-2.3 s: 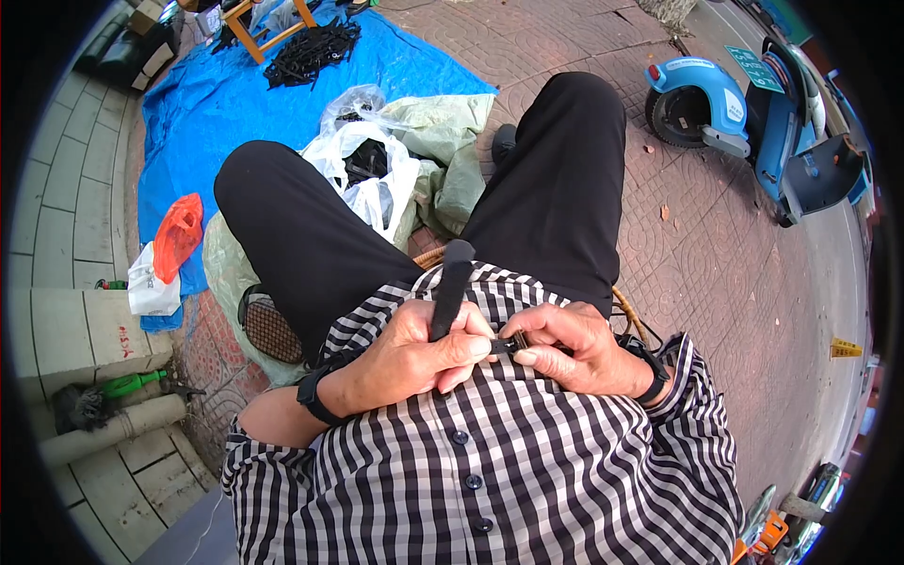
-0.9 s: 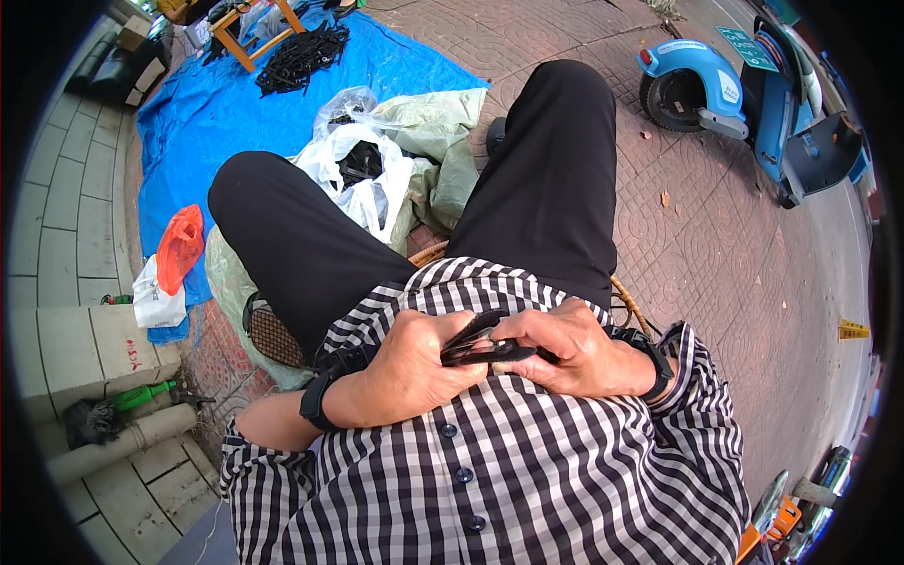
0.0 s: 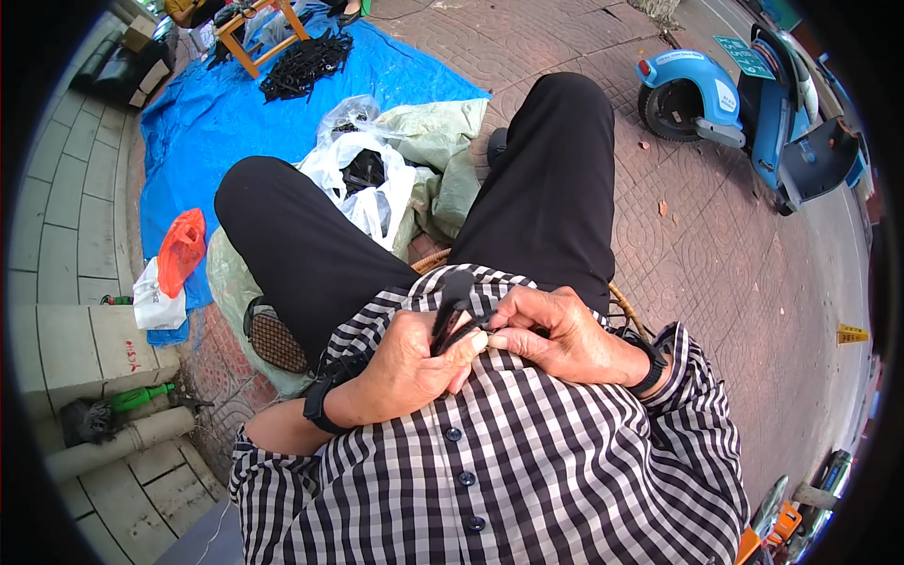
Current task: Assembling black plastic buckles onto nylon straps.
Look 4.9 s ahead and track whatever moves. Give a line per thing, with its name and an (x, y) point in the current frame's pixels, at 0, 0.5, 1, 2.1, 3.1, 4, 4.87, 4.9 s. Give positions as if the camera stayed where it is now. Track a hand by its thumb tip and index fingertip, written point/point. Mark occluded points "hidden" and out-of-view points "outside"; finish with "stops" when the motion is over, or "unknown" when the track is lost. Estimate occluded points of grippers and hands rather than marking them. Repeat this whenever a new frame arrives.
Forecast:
bunch of black nylon straps: (451, 311) (423, 284) (405, 237) (440, 216) (444, 252) (435, 250) (453, 295) (455, 294)
black nylon strap: (473, 326) (470, 292) (477, 269) (493, 255) (502, 226) (494, 227) (490, 270) (489, 266)
black plastic buckle: (489, 325) (474, 296) (501, 263) (501, 241) (507, 250) (500, 250) (501, 264) (498, 261)
left hand: (485, 339)/(469, 364) (466, 305)/(465, 323) (448, 273)/(472, 266) (498, 263)/(509, 266) (494, 262)/(499, 253) (484, 262)/(484, 257) (489, 285)/(485, 280) (491, 287)/(484, 281)
right hand: (496, 340)/(501, 329) (486, 328)/(478, 287) (510, 268)/(491, 258) (525, 231)/(506, 222) (538, 250)/(525, 254) (520, 248)/(520, 261) (514, 246)/(504, 250) (512, 243)/(499, 247)

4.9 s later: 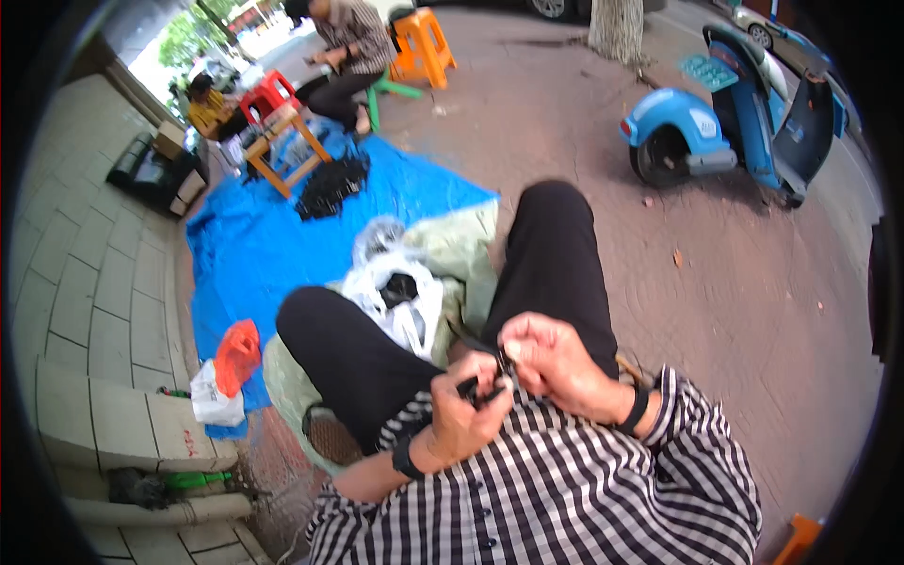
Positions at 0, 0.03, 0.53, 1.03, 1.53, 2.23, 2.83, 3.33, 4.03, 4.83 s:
bunch of black nylon straps: (473, 390) (475, 389) (482, 379) (495, 386) (482, 355) (497, 351) (505, 351) (504, 348) (513, 342) (299, 345)
black nylon strap: (499, 367) (498, 364) (504, 373) (518, 380) (509, 336) (528, 343) (529, 337) (533, 325) (541, 312) (307, 309)
black plastic buckle: (504, 362) (502, 360) (508, 369) (523, 374) (519, 332) (525, 347) (524, 343) (532, 327) (543, 312) (315, 324)
left hand: (501, 378)/(497, 375) (503, 380)/(497, 376) (501, 389)/(500, 372) (521, 389)/(515, 382) (510, 365)/(503, 346) (517, 356)/(506, 351) (523, 359)/(514, 360) (521, 361)/(518, 367) (522, 362)/(522, 358) (322, 340)/(332, 337)
right hand: (512, 347)/(506, 351) (511, 344)/(503, 349) (518, 359)/(510, 362) (522, 353)/(522, 355) (526, 333)/(522, 335) (523, 353)/(527, 355) (529, 347)/(523, 348) (540, 318)/(545, 329) (547, 310)/(556, 319) (558, 283)/(554, 293)

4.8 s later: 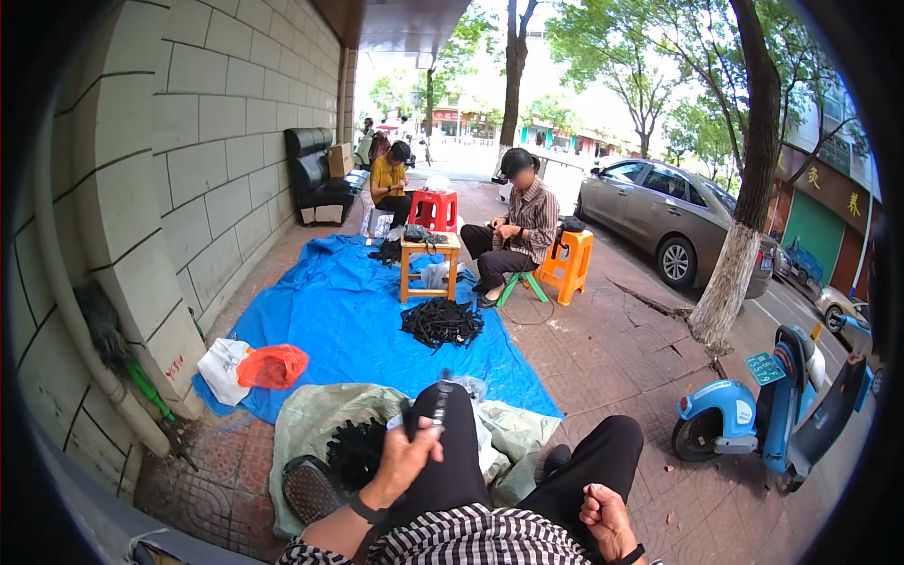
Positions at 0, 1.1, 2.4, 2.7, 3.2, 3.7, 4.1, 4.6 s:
bunch of black nylon straps: (412, 420) (359, 450) (559, 490) (563, 512) (562, 506) (560, 498) (550, 490) (557, 512)
black nylon strap: (441, 403) (373, 447) hidden hidden hidden hidden hidden hidden
black plastic buckle: (438, 415) (372, 442) hidden hidden hidden hidden hidden hidden
left hand: (436, 429)/(441, 433) (369, 461)/(371, 461) (550, 509)/(553, 514) (556, 521)/(552, 526) (557, 517)/(552, 524) (564, 511)/(556, 511) (559, 502)/(547, 502) (559, 524)/(560, 512)
right hand: (594, 486)/(588, 491) (603, 492)/(597, 498) (576, 505)/(567, 500) (571, 508)/(566, 511) (569, 508)/(562, 509) (567, 510)/(557, 511) (563, 513)/(561, 524) (548, 532)/(541, 517)

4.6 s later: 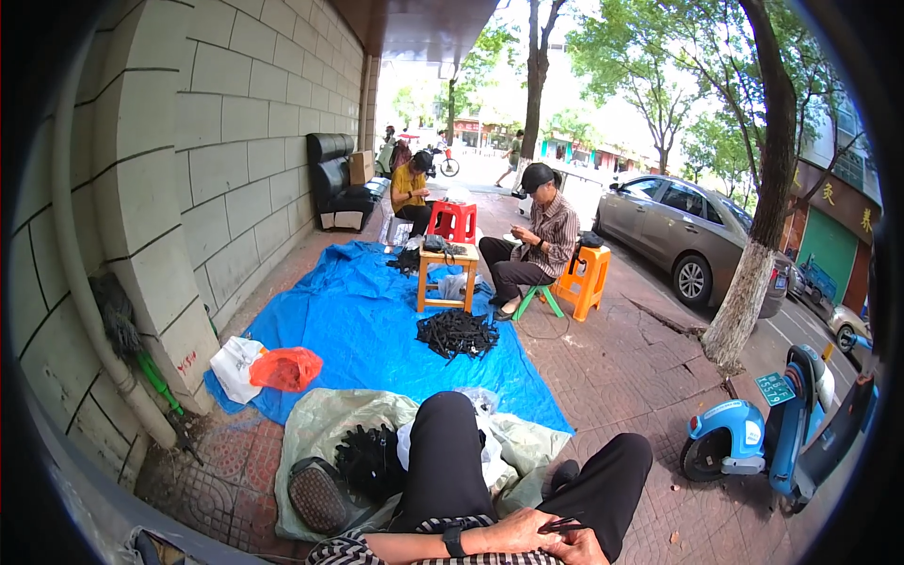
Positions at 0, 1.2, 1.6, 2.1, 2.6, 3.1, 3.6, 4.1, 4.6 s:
bunch of black nylon straps: (559, 525) (558, 497) (557, 499) (557, 499) (555, 489) (555, 495) stops
left hand: (560, 537)/(563, 525) (558, 520)/(553, 533) (562, 525)/(549, 537) (562, 527)/(549, 537) (560, 511)/(558, 523) (561, 515)/(558, 536) (560, 511)/(550, 536) (559, 516)/(549, 534) (559, 522)/(552, 539)
right hand: (548, 545)/(543, 530) (565, 532)/(566, 521) (562, 537)/(565, 527) (565, 535)/(567, 524) (577, 527)/(574, 522) (579, 522)/(575, 517) (577, 523)/(574, 518) (570, 524)/(568, 519) (569, 529)/(568, 524)

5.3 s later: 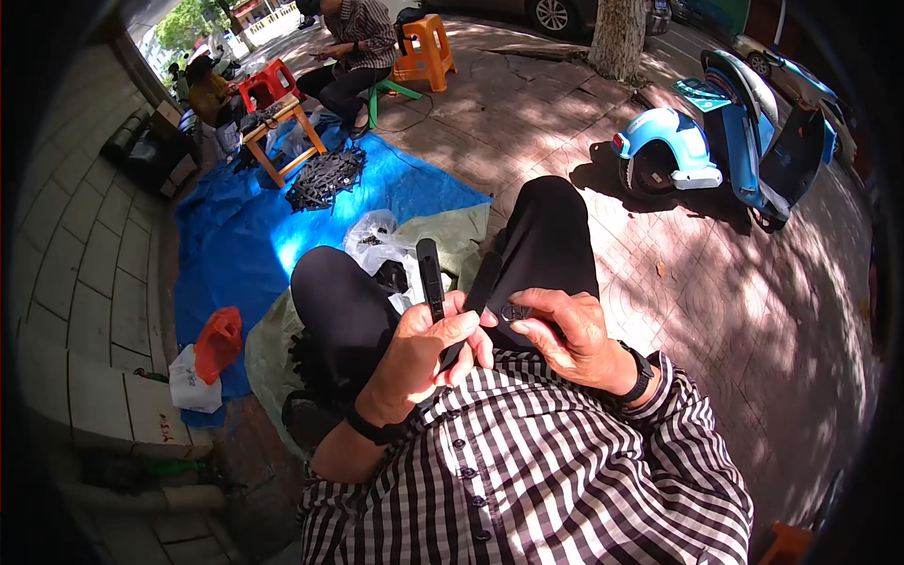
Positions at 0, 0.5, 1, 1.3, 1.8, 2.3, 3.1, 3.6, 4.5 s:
bunch of black nylon straps: (432, 282) (443, 292) (450, 301) (444, 306) (439, 313) (444, 311) (452, 319) stops
black plastic buckle: (514, 311) (512, 323) (534, 296) (528, 303) (516, 309) (519, 309) (515, 328) (508, 330) (503, 335)
left hand: (471, 315)/(486, 325) (478, 324)/(494, 315) (472, 323)/(497, 335) (473, 329)/(484, 325) (472, 330)/(484, 325) (478, 330)/(489, 326) (488, 341)/(497, 336) (490, 339)/(499, 335) (487, 339)/(500, 354)
right hand: (517, 328)/(519, 302) (516, 336)/(516, 312) (540, 306)/(536, 292) (537, 308)/(531, 296) (524, 317)/(518, 304) (528, 310)/(519, 303) (525, 330)/(519, 320) (523, 336)/(517, 323) (513, 333)/(501, 322)

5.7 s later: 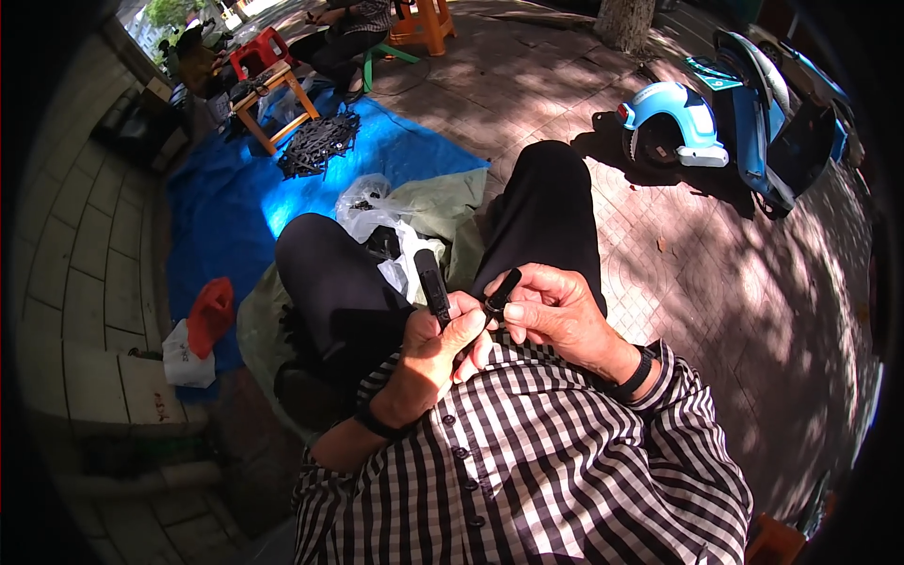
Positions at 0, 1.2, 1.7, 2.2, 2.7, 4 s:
bunch of black nylon straps: (434, 288) (427, 294) (433, 294) (672, 176) hidden hidden
black plastic buckle: (494, 305) (505, 309) (493, 317) (518, 313) (539, 309) (508, 306)
left hand: (476, 312)/(487, 329) (470, 308)/(474, 314) (469, 304)/(475, 329) (645, 345)/(640, 358) (787, 363)/(781, 362) unknown
right hand: (504, 302)/(494, 295) (509, 325)/(513, 310) (491, 336)/(494, 311) (557, 329)/(556, 319) (530, 325)/(528, 313) (507, 318)/(504, 308)

